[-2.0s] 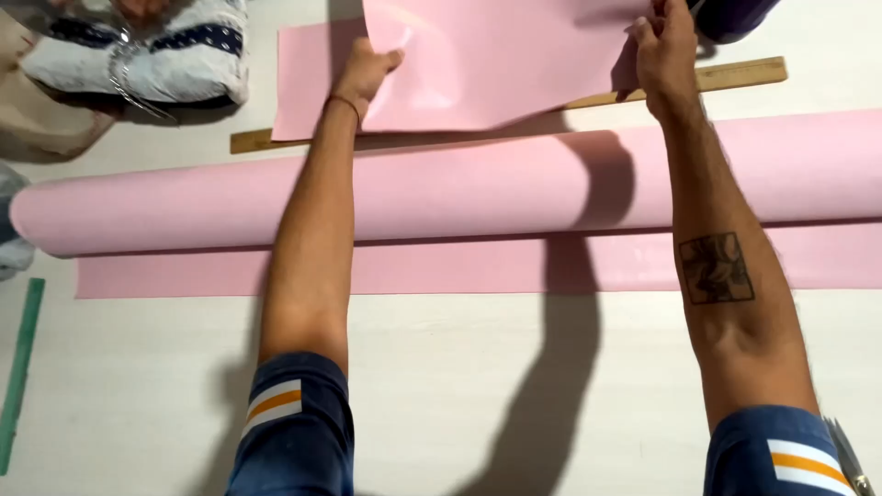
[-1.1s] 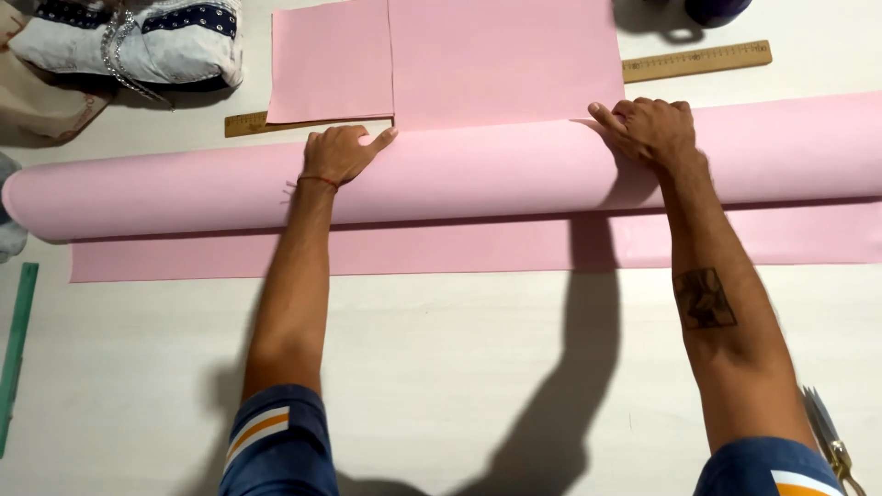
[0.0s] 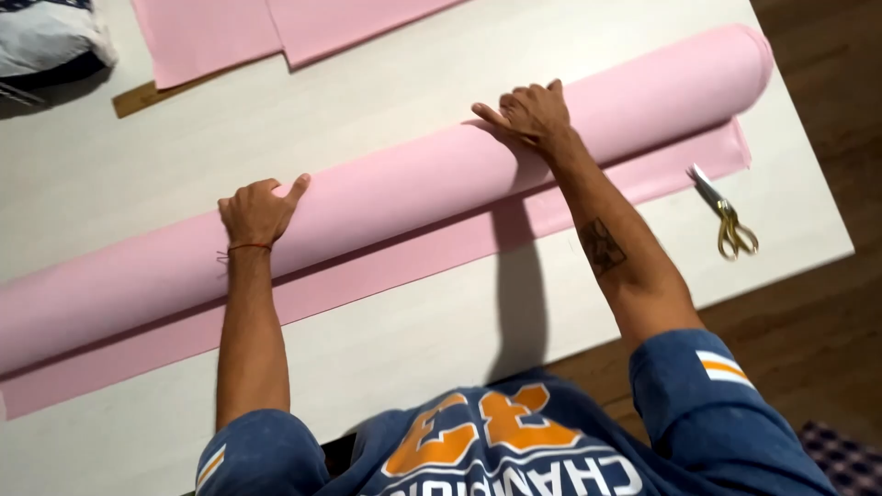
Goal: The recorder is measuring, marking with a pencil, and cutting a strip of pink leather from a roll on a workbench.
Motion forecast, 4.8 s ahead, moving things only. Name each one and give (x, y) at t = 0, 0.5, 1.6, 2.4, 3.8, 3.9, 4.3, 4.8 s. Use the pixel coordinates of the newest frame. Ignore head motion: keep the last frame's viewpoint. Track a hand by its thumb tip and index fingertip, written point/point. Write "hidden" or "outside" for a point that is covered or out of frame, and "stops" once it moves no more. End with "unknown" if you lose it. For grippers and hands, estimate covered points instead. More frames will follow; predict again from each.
roll of pink leather: (393, 196) (394, 249) (364, 265) (313, 129) (340, 137) (334, 133) (231, 134) (231, 134)
gold-handled scissors: (725, 214) (725, 214) (737, 238) (591, 261) (569, 293) (568, 288) (559, 262) (504, 221)
left hand: (308, 179)/(280, 202) (311, 233)/(286, 248) (372, 316)/(348, 250) (362, 191)/(336, 143) (278, 122)/(238, 100) (280, 109)/(250, 96) (257, 260)/(226, 242) (218, 359)/(178, 356)
right hand: (475, 113)/(515, 124) (484, 166)/(514, 175) (723, 248)/(732, 252) (573, 260)/(583, 249) (558, 300)/(578, 279) (556, 294)/(575, 277) (559, 278)/(565, 261) (521, 222)/(520, 212)

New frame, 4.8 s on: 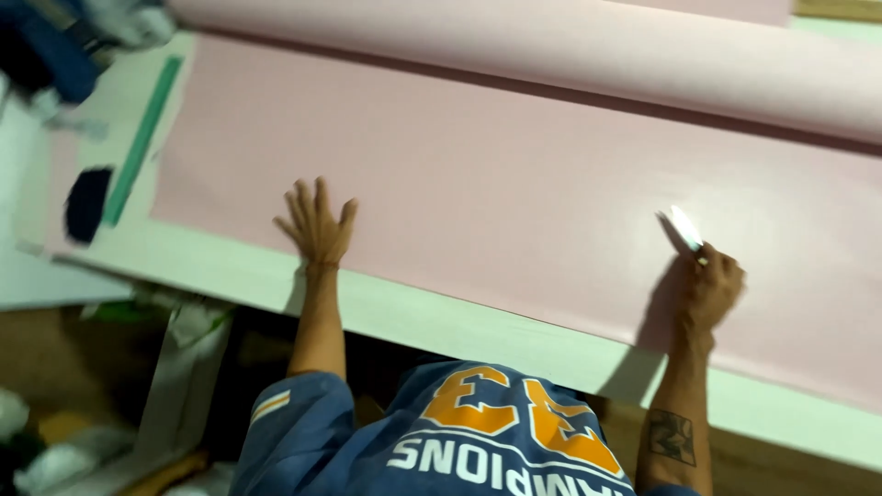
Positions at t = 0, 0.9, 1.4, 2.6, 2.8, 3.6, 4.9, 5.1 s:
roll of pink leather: (620, 58) (436, 82) (391, 103) (309, 122) stops
gold-handled scissors: (696, 245) (730, 276) stops
small blue patterned fabric scrap: hidden hidden hidden (283, 224) (297, 234) (167, 175) stops
left hand: (354, 204)/(319, 180) (339, 226)/(303, 206) (333, 252)/(295, 233) (336, 231)/(331, 210) (321, 237)/(304, 224) (366, 215)/(345, 184) (372, 212)/(337, 183) (444, 203)/(427, 164)
right hand: (693, 250)/(697, 240) (663, 259)/(711, 242) (657, 288)/(703, 268) (609, 277)/(631, 270) (603, 277)/(621, 271) (488, 280)/(499, 247) (637, 284)/(701, 282) (615, 279)/(675, 270)

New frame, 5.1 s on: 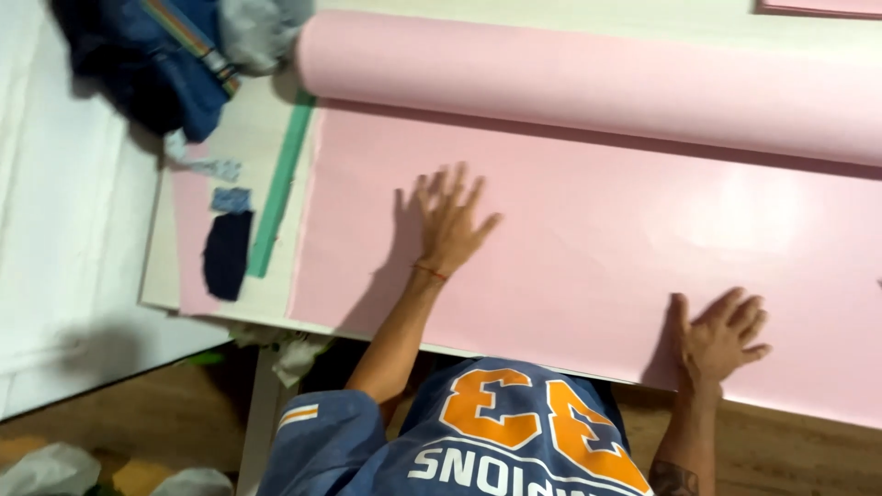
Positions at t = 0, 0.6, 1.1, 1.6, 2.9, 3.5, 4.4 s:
roll of pink leather: (703, 94) (664, 80) (729, 39) (684, 5) (683, 36) (663, 32) (594, 24)
left hand: (501, 217)/(483, 178) (705, 172)/(726, 133) (750, 80)/(742, 16) outside (733, 102)/(792, 30) (730, 81)/(789, 19) (600, 235)/(599, 198)
right hand: (680, 299)/(743, 291) (665, 269)/(710, 245) (660, 261)/(710, 231) (657, 257)/(708, 229) (660, 262)/(703, 238) (662, 260)/(706, 233) (638, 250)/(675, 225)

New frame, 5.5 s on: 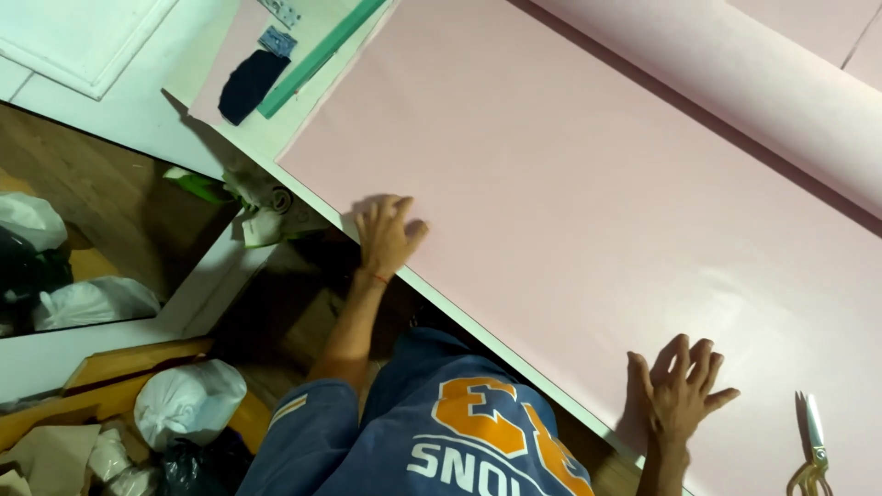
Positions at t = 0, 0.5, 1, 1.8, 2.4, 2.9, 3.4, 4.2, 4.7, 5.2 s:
gold-handled scissors: (816, 452) (816, 452) (816, 452) (816, 452) (816, 452) (816, 452) (816, 452) (714, 399) (702, 409) outside
green plastic ruler: (324, 52) (403, 46) (411, 34) (402, 16) (626, 73) (693, 189) (783, 364) (808, 320) (811, 334) (758, 406)
left hand: (429, 224)/(412, 198) (352, 113)/(343, 86) (363, 95)/(353, 73) (349, 73)/(345, 66) (523, 154)/(512, 160) (576, 231)/(562, 229) (650, 349)/(647, 351) (687, 337)/(697, 322) (690, 350)/(703, 334) (728, 475)/(726, 437)
right hand: (631, 362)/(688, 335) (593, 318)/(622, 306) (651, 287)/(694, 278) (622, 324)/(655, 313) (706, 454)/(732, 442) outside (588, 479)/(595, 474) (691, 418)/(697, 408) (695, 433)/(720, 419) outside

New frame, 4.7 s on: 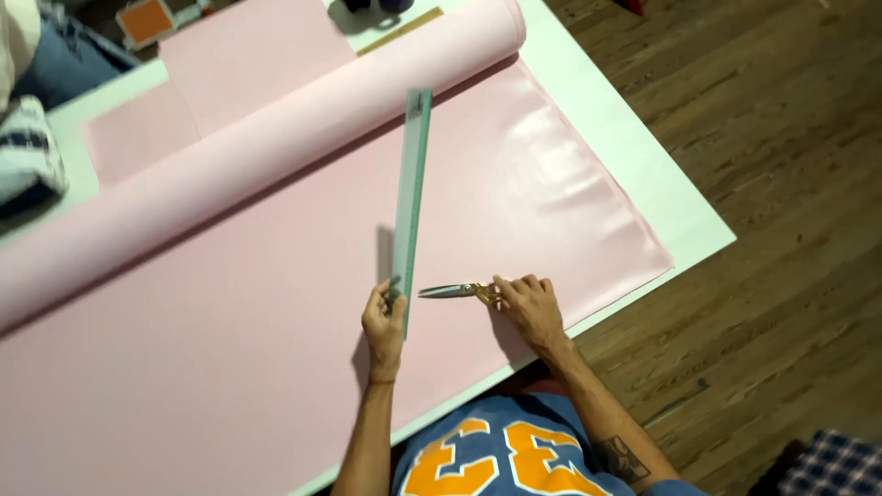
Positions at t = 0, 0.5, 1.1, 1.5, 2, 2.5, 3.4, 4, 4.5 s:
gold-handled scissors: (477, 291) (624, 265) (650, 240) (617, 240) (592, 229) (587, 202) (603, 155) (563, 167) (473, 193)
green plastic ruler: (411, 209) (474, 253) (513, 271) (484, 278) (473, 275) (475, 268) (463, 270) (476, 227) (476, 227)
left hand: (404, 299)/(396, 282) (532, 294)/(503, 282) (624, 318)/(614, 296) (460, 287)/(444, 259) (427, 301)/(400, 282) (425, 299)/(400, 279) (413, 298)/(389, 286) (421, 313)/(384, 303) (406, 334)/(370, 323)
right hand: (502, 300)/(492, 278) (622, 294)/(614, 270) (627, 265)/(627, 255) (595, 269)/(610, 249) (578, 266)/(587, 243) (573, 232)/(580, 213) (604, 172)/(611, 157) (571, 186)/(576, 166) (500, 191)/(501, 191)

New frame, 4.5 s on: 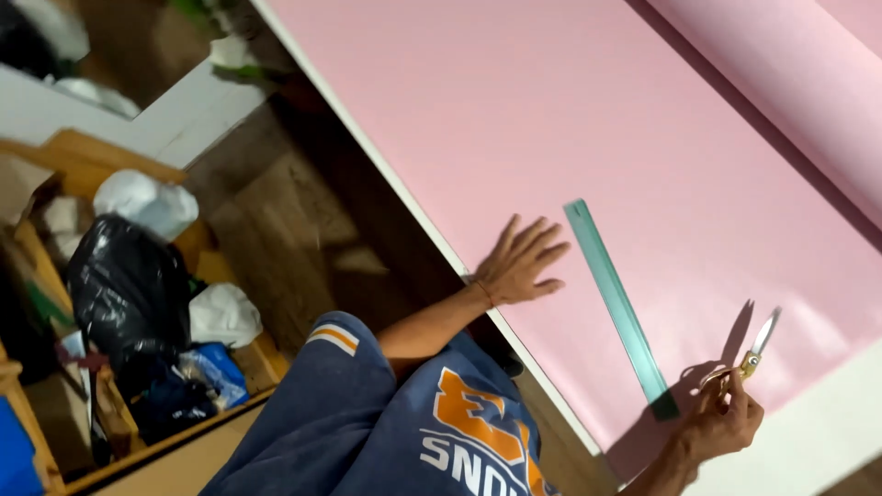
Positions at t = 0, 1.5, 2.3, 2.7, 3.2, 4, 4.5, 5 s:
gold-handled scissors: (748, 364) hidden (859, 416) (859, 416) (785, 450) (650, 258) (635, 358) (635, 358)
green plastic ruler: (620, 309) (620, 309) (620, 309) (620, 309) (620, 309) (657, 360) (650, 371) (634, 354)
white pencil: hidden outside (607, 357) outside outside (617, 441) (613, 470) outside
left hand: (560, 286)/(565, 240) outside (577, 349)/(586, 339) outside/(601, 495) (697, 381)/(729, 392) (573, 184)/(568, 183) (639, 327)/(667, 287) (655, 382)/(704, 336)
right hand: (729, 374)/(728, 374) (633, 361)/(670, 374) (598, 398)/(625, 389) outside outside/(578, 493) (627, 439)/(638, 436) (603, 458)/(628, 456) outside/(715, 495)

